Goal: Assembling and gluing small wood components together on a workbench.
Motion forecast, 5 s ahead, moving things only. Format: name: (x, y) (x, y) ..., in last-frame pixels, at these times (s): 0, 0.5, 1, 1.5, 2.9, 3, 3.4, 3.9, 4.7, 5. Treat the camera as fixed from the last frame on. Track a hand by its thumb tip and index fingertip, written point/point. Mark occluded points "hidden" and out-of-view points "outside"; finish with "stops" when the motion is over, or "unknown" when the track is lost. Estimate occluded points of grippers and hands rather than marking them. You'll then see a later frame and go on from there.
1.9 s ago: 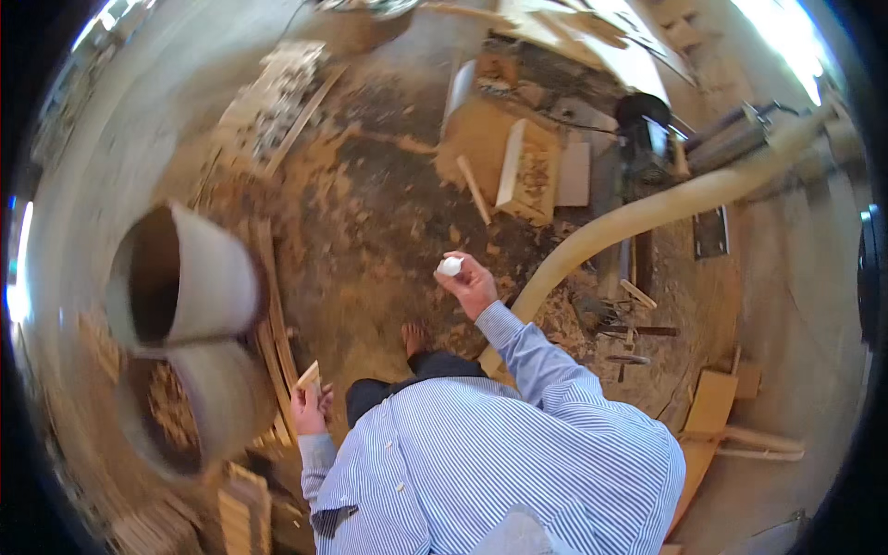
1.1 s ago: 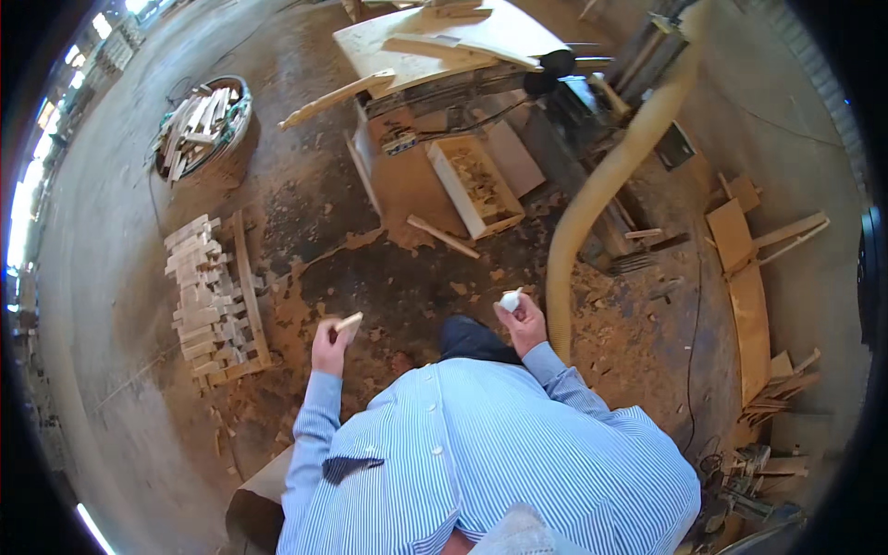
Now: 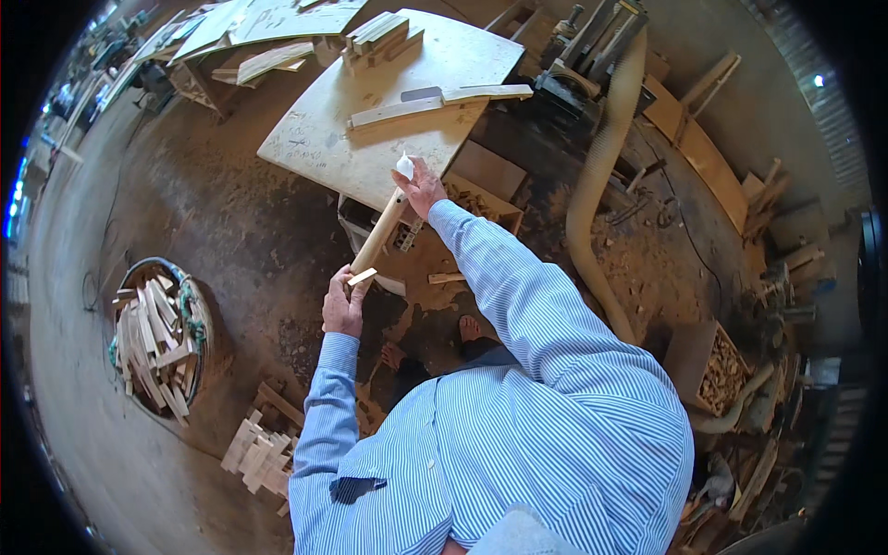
small white plastic glue bottle: (405, 166) (402, 174) (400, 191) (403, 190) (458, 79) (455, 79) stops
small flat wooden wedge: (362, 279) (350, 287) (341, 301) (323, 276) (449, 120) (448, 118) (444, 116) (511, 127) stops
left hand: (362, 281)/(351, 272) (346, 289)/(341, 282) (341, 304)/(334, 301) (324, 283)/(316, 277) (446, 123)/(437, 121) (445, 121)/(436, 119) (441, 119)/(437, 118) (500, 126)/(497, 122) (483, 113)/(479, 100) (484, 115)/(480, 101)
right hand: (391, 173)/(401, 157) (388, 184)/(400, 168) (388, 202)/(395, 187) (395, 204)/(395, 189) (454, 87)/(452, 76) (450, 88)/(449, 77) (471, 82)/(474, 72) (511, 135)/(502, 140) (520, 133)/(505, 147) (525, 128)/(501, 142)

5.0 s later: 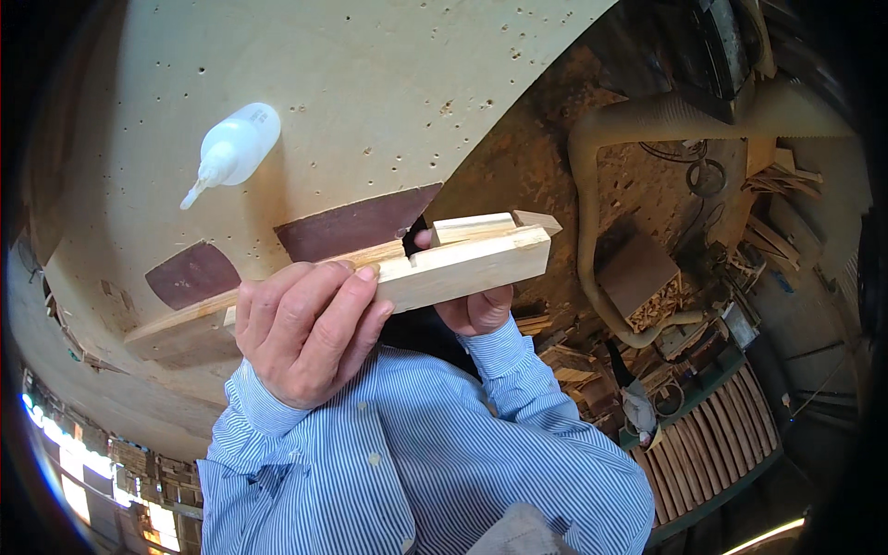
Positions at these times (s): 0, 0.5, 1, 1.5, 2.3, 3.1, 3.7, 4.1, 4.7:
small flat wooden wedge: (473, 229) (485, 225) (492, 217) (503, 223) (490, 224) (488, 224) (494, 220) stops
left hand: (376, 303)/(366, 272) (379, 305)/(369, 274) (451, 292)/(456, 222) (477, 279)/(482, 219) (464, 279)/(460, 206) (459, 283)/(449, 235) (476, 275)/(471, 226) (480, 272)/(474, 225) (482, 268)/(473, 218)
right hand: (497, 279)/(444, 216) (491, 255)/(447, 231) (493, 260)/(442, 214) (493, 274)/(459, 218) (481, 284)/(462, 222) (486, 273)/(463, 222) (480, 269)/(464, 223) (481, 268)/(464, 222) (483, 258)/(457, 208)

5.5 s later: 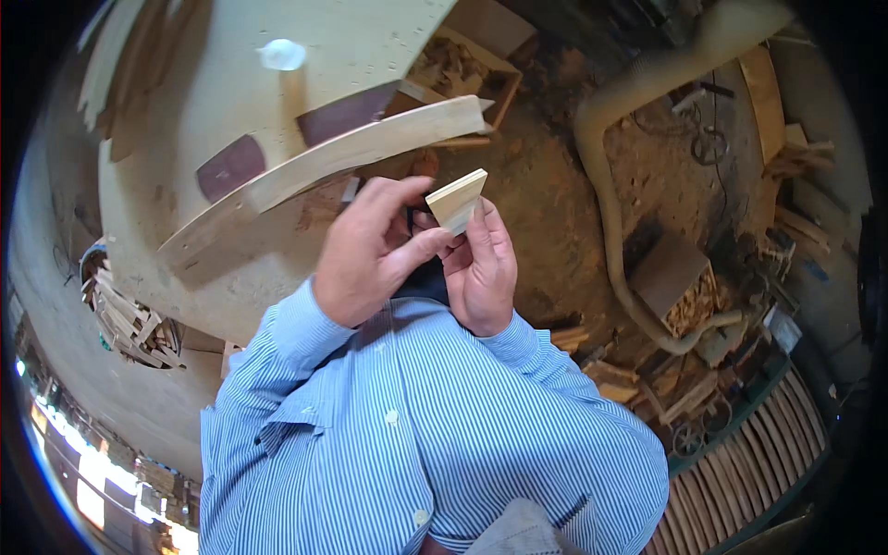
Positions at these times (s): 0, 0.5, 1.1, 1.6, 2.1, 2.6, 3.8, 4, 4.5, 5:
small white plastic glue bottle: (283, 55) (283, 55) (298, 106) (256, 230) (240, 233) (255, 218) (264, 203) (264, 202) (260, 235) (254, 223)
small flat wooden wedge: (457, 198) (235, 222) (237, 204) (247, 195) (245, 195) (247, 200) (249, 195) stops
left hand: (432, 229)/(424, 184) (241, 240)/(230, 215) (250, 220)/(221, 196) (259, 220)/(226, 201) stops
right hand: (482, 212)/(459, 192) (339, 70)/(358, 22) (295, 126)/(301, 85) (269, 239)/(268, 205) (249, 242)/(260, 206) (260, 227)/(275, 192) (268, 213)/(288, 179) (269, 213)/(289, 179) (266, 244)/(286, 211) (258, 230)/(274, 196)

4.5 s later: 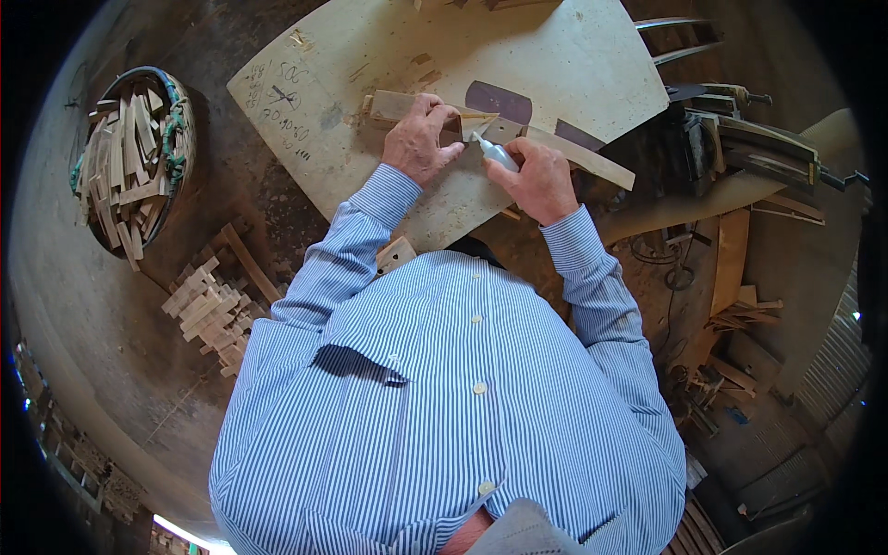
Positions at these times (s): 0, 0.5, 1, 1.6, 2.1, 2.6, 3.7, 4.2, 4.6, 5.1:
small white plastic glue bottle: (498, 155) (495, 144) (490, 145) (506, 145) (517, 136) (518, 137) (503, 149) (497, 157) (494, 158) (502, 147)
right hand: (494, 164)/(509, 157) (491, 151)/(507, 141) (484, 151)/(500, 141) (500, 153)/(516, 149) (511, 140)/(526, 138) (512, 141)/(527, 141) (499, 156)/(513, 153) (494, 164)/(509, 159) (490, 168)/(505, 161) (495, 156)/(510, 151)

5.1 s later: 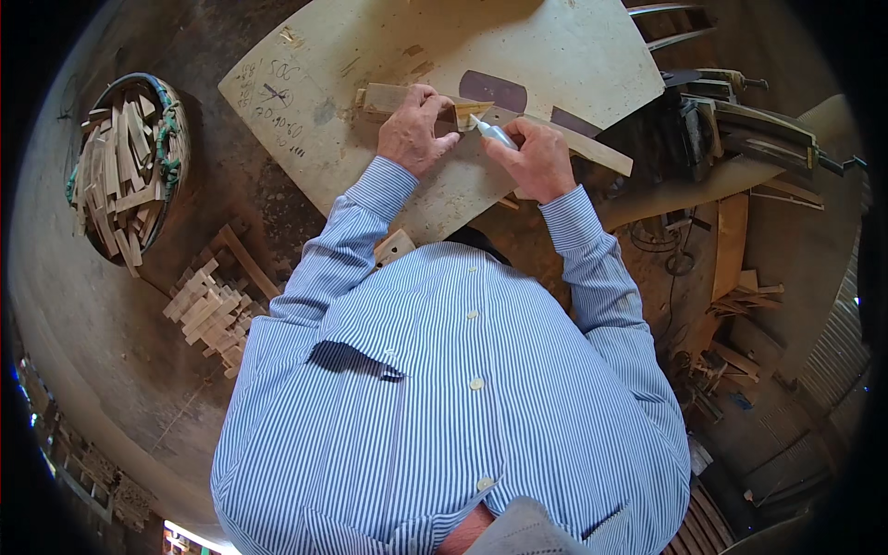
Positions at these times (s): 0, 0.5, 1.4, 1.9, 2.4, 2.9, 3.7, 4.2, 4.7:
small white plastic glue bottle: (497, 136) (511, 131) (488, 141) (489, 148) (499, 146) (526, 125) (517, 52) (524, 50) (524, 50)
small flat wooden wedge: (469, 112) (469, 115) (471, 112) (471, 114) (471, 113) (468, 115) (463, 114) (471, 122) (550, 172)
left hand: (454, 137)/(445, 104) (454, 137)/(444, 104) (453, 137)/(446, 104) (454, 136)/(446, 104) (455, 136)/(445, 103) (454, 137)/(445, 105) (446, 139)/(441, 105) (454, 145)/(452, 110) (529, 187)/(539, 155)
right hand: (491, 145)/(505, 139) (504, 138)/(518, 138) (485, 149)/(499, 141) (485, 156)/(499, 147) (494, 156)/(507, 149) (522, 135)/(527, 118) (508, 62)/(524, 45) (544, 141)/(547, 124) (555, 196)/(548, 177)

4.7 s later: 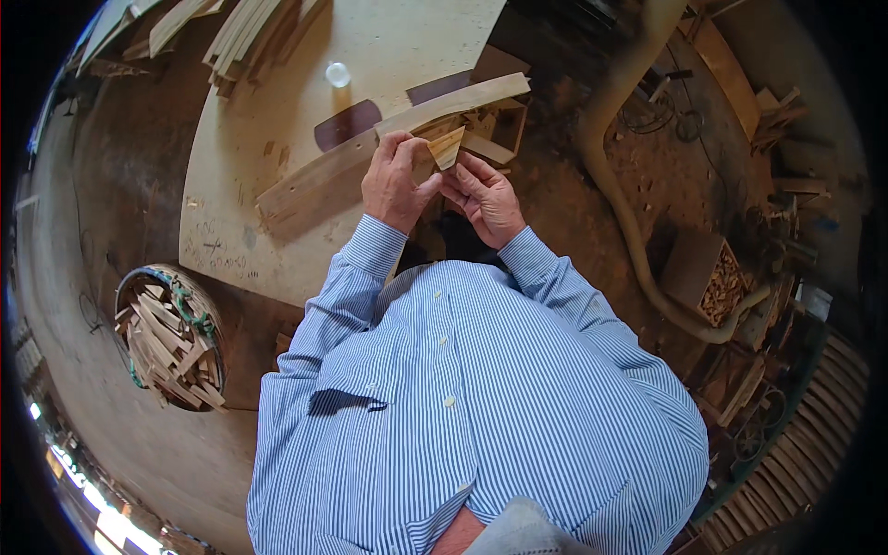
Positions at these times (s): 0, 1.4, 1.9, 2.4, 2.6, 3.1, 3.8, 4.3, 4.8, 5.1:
small flat wooden wedge: (445, 148) (469, 137) (487, 118) (501, 103) stops
left hand: (436, 176)/(421, 144) (446, 109)/(442, 93) (451, 93)/(457, 89) (467, 92)/(481, 89) (471, 95)/(484, 91) (473, 102)/(486, 94) (474, 105)/(487, 96) (472, 111)/(487, 97) stops
right hand: (465, 167)/(453, 152) (474, 143)/(473, 131) (483, 142)/(489, 131) (495, 151)/(502, 138) (499, 151)/(505, 140) (504, 146)/(509, 135) (498, 150)/(508, 134) (504, 149)/(509, 135) (506, 146)/(509, 132) (509, 143)/(509, 131)

